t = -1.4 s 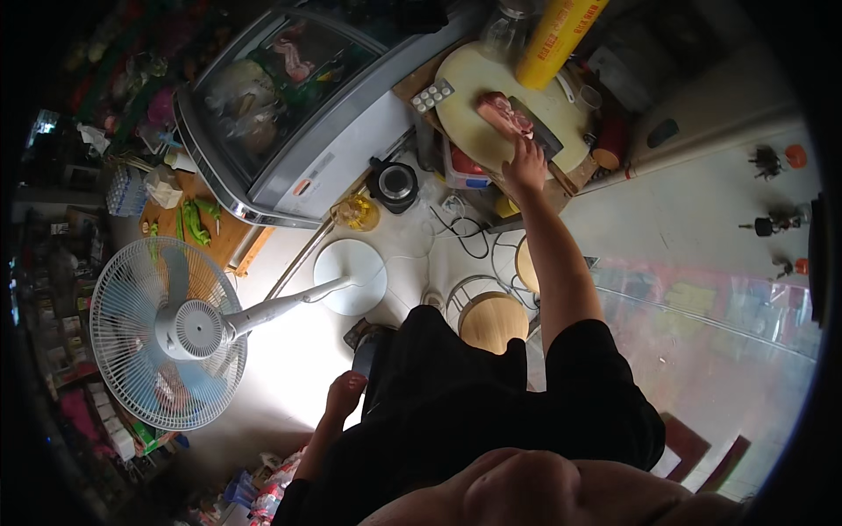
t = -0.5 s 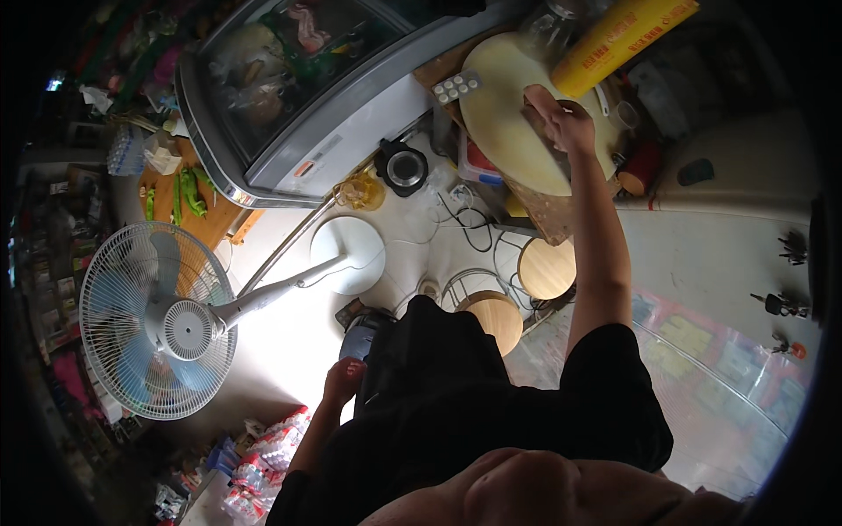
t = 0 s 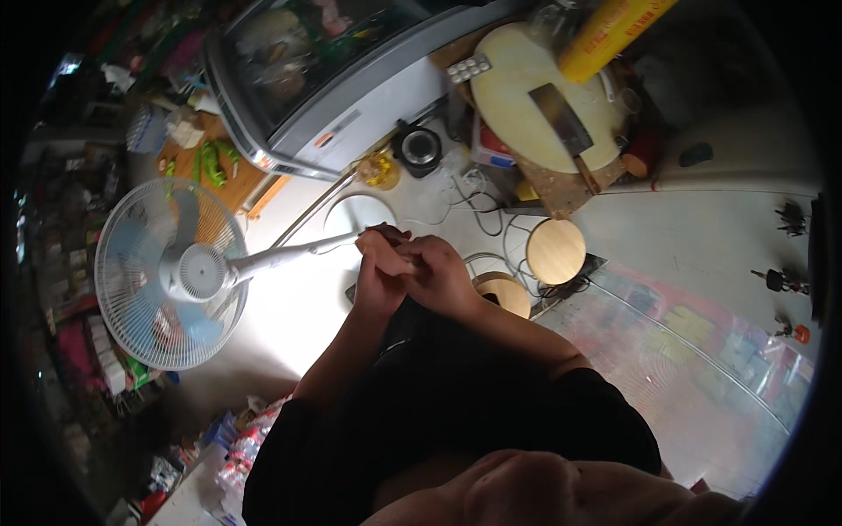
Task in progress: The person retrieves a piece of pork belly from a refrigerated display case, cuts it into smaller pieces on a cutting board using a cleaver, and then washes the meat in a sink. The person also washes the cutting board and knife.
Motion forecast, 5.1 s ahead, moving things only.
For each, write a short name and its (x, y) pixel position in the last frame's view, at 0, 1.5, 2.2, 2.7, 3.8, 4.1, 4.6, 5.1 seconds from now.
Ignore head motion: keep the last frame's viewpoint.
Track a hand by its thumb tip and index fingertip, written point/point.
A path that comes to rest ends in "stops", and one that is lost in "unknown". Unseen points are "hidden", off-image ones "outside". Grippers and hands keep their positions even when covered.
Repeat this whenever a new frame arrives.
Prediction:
lean pork chunk: (385, 252) (295, 302) (361, 210) (493, 140) (533, 114) stops
sliding glass display-case lid: (303, 46) (303, 46) (303, 46) (303, 46) (303, 46) (303, 46) (303, 46) (306, 20)
left hand: (361, 244)/(393, 230) (253, 307)/(285, 277) (329, 185)/(361, 196) (399, 118)/(393, 103) (266, 139)/(259, 137) (256, 121)/(244, 127) (268, 106)/(257, 119) (280, 94)/(279, 99)
right hand: (406, 275)/(404, 249) (479, 290)/(481, 286) (465, 256)/(478, 218) (484, 152)/(493, 129) (466, 93)/(472, 65) (413, 79)/(411, 52) (385, 48)/(388, 23) (381, 53)/(388, 28)

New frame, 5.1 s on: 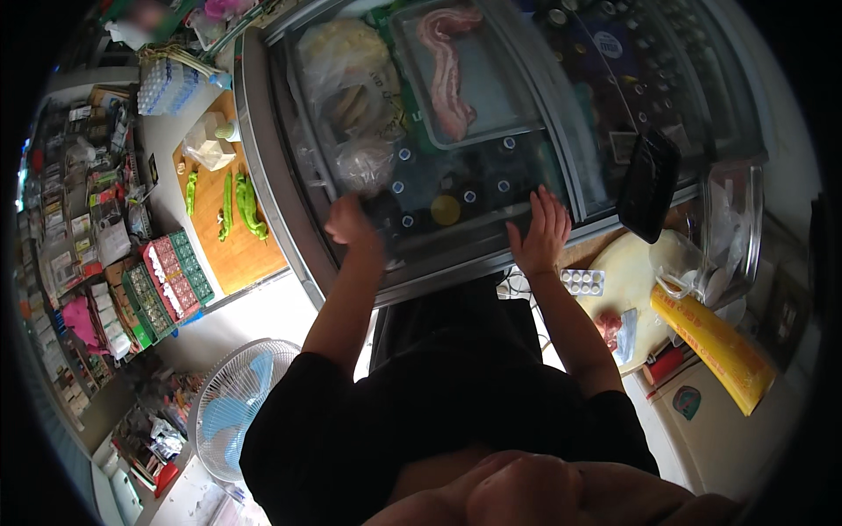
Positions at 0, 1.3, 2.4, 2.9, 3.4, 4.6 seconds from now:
cleaver: (626, 337) (626, 337) (626, 337) (626, 337) (617, 326) (604, 350)
sliding glass display-case lid: (428, 125) (595, 94) stops
rectangular metal tray: (468, 76) (461, 75) (491, 190) (546, 186) (553, 177) (567, 192)
long pork belly strip: (445, 72) (443, 72) (458, 169) (540, 165) (539, 163) (548, 194)
clear plastic wrap sheet: (471, 82) (463, 80) (476, 191) (532, 189) (544, 180) (565, 200)
left hand: (358, 197)/(354, 194) (427, 111)/(426, 109) (374, 236)/(375, 222) (444, 205)/(450, 190) (441, 193)/(451, 190) (467, 227)/(477, 219)
right hand: (512, 222)/(536, 194) (512, 228)/(534, 199) (558, 279)/(586, 270) (588, 367)/(605, 364) (606, 365)/(616, 354) (575, 392)/(588, 376)

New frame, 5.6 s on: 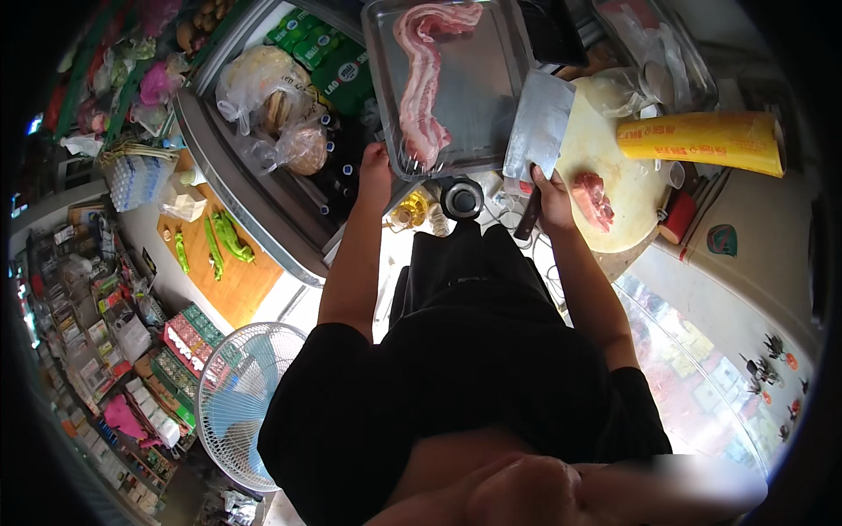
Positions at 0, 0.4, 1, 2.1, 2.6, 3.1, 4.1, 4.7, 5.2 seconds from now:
cleaver: (538, 129) (541, 131) (525, 138) (439, 83) (433, 94) (427, 107) (432, 107) (424, 105) (422, 105)
long pork belly strip: (422, 79) (421, 40) stops
clear plastic wrap sheet: (454, 89) (446, 100) (447, 74) (465, 69) stops
left hand: (385, 149)/(387, 143) (382, 148)/(376, 145) (452, 102)/(456, 98) (426, 138)/(408, 110) (428, 124)/(404, 101) (419, 127)/(405, 106) (423, 128)/(423, 110) (419, 132)/(423, 113) (422, 134)/(431, 116)
right hand: (538, 167)/(529, 158) (537, 168)/(528, 162) (525, 179)/(517, 170) (461, 122)/(465, 115) (470, 128)/(472, 115) (474, 136)/(472, 125) (490, 139)/(484, 128) (481, 146)/(472, 129) (477, 141)/(472, 131)

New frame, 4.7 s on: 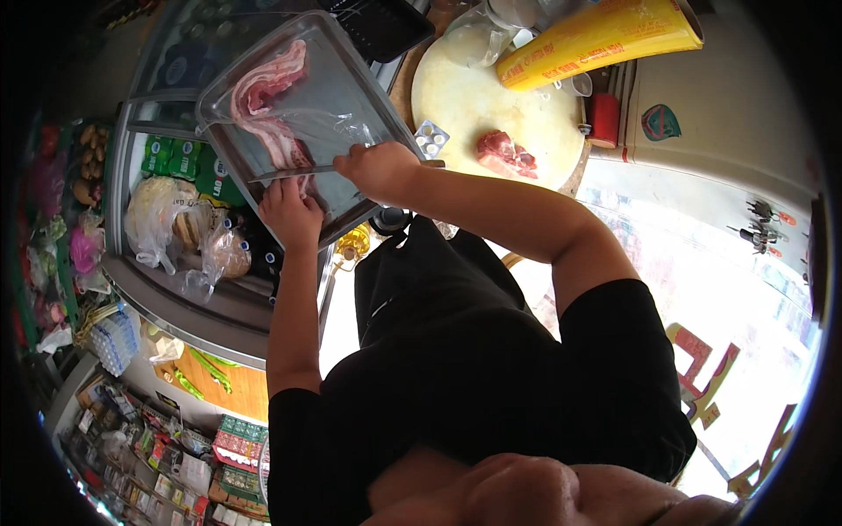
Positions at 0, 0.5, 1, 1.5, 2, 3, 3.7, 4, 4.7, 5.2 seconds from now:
cleaver: (292, 172) (292, 170) (321, 169) (315, 171) (314, 168) (570, 212) (529, 185) (478, 180) (390, 161) (388, 154)
short pork belly piece: hidden hidden (309, 183) (314, 184) (273, 247) (512, 150) stops
clear plastic wrap sheet: (313, 105) (313, 105) (313, 105) (313, 105) (313, 105) (313, 105) (309, 121) (305, 147) (313, 148) (307, 140)
left hand: (306, 193)/(299, 175) (310, 193)/(307, 174) (313, 196)/(313, 180) (313, 195)/(301, 176) (270, 230)/(251, 210) (493, 155)/(482, 131) (319, 152)/(312, 154) (271, 243)/(269, 246) (277, 249)/(281, 245) (291, 208)/(241, 205)
right hand: (364, 177)/(348, 165) (359, 173)/(350, 166) (376, 176)/(367, 170) (374, 180)/(363, 171) (375, 186)/(371, 173) (567, 248)/(567, 245) (538, 223)/(538, 219) (499, 217)/(495, 201) (415, 193)/(404, 173) (409, 187)/(407, 167)

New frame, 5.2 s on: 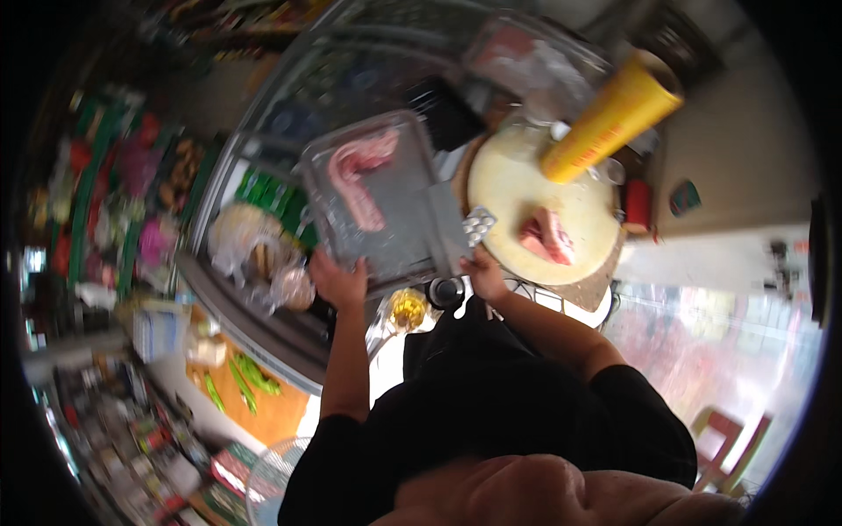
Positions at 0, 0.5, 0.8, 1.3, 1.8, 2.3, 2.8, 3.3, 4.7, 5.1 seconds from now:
cleaver: (446, 230) (433, 246) (439, 256) (446, 200) (452, 200) (456, 200) (461, 206) (385, 210) (452, 218) (473, 219)
sliding glass display-case lid: (335, 92) (335, 92) (335, 92) (335, 92) (335, 92) (335, 92) (335, 92) (335, 92) (335, 92) (352, 146)
rectangular metal tray: (382, 200) (374, 201) (381, 201) (382, 198) (380, 208) (385, 208) (386, 210) (272, 260) (292, 203) (292, 203)
long pork belly strip: (345, 168) (344, 161) (349, 163) (346, 173) (346, 178) (344, 180) (347, 184) (221, 259) (269, 196) (269, 196)
clear plastic wrap sheet: (382, 208) (358, 204) (361, 201) (381, 208) (379, 222) (384, 222) (386, 219) (274, 264) (301, 205) (301, 205)
left hand: (359, 260)/(318, 245) (338, 266)/(334, 259) (338, 272)/(322, 256) (359, 267)/(357, 260) (337, 297)/(336, 298) (355, 289)/(354, 284) (365, 281)/(364, 274) (281, 322)/(283, 319) (380, 209)/(367, 192) (386, 220)/(378, 227)
right hand: (460, 260)/(460, 244) (452, 273)/(449, 265) (458, 282)/(455, 276) (465, 237)/(473, 212) (463, 227)/(465, 223) (466, 229)/(469, 223) (470, 235)/(469, 225) (405, 246)/(397, 235) (466, 255)/(462, 245) (483, 259)/(479, 247)

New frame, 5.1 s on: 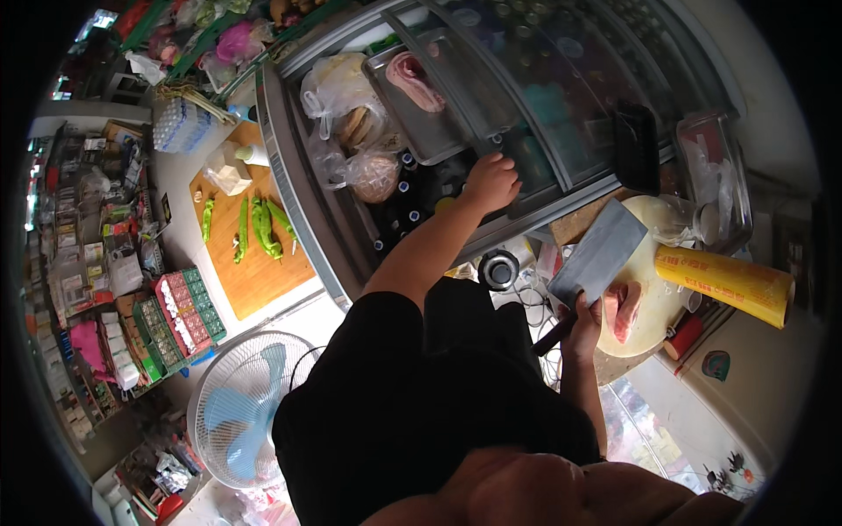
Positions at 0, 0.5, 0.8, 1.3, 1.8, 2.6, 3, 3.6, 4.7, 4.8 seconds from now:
lean pork chunk: (613, 309) (613, 309) (613, 309) (613, 309) (605, 311) (608, 358) (549, 456) outside outside outside
cleaver: (599, 255) (576, 251) (585, 276) (625, 382) (622, 390) (637, 364) (615, 358) (538, 371) hidden hidden
sliding glass display-case lid: (526, 92) (426, 136) (420, 149) (420, 149) (420, 149) (420, 149) (420, 149) (420, 149) hidden hidden
short pork belly piece: (629, 310) (629, 310) (629, 310) (629, 310) (616, 305) (607, 348) (509, 457) outside outside outside
left hand: (517, 185)/(506, 185) (373, 244)/(355, 241) (393, 249)/(388, 238) (591, 307)/(624, 313) (603, 299)/(609, 298) (596, 344)/(609, 315) (511, 443)/(512, 412) outside outside outside
right hand: (582, 294)/(584, 280) (563, 291)/(565, 274) (573, 319)/(570, 305) (603, 401)/(603, 395) (604, 409)/(606, 403) (622, 387)/(623, 379) (605, 384)/(605, 375) (545, 395)/(548, 383) (562, 389)/(571, 383) (546, 395)/(555, 392)

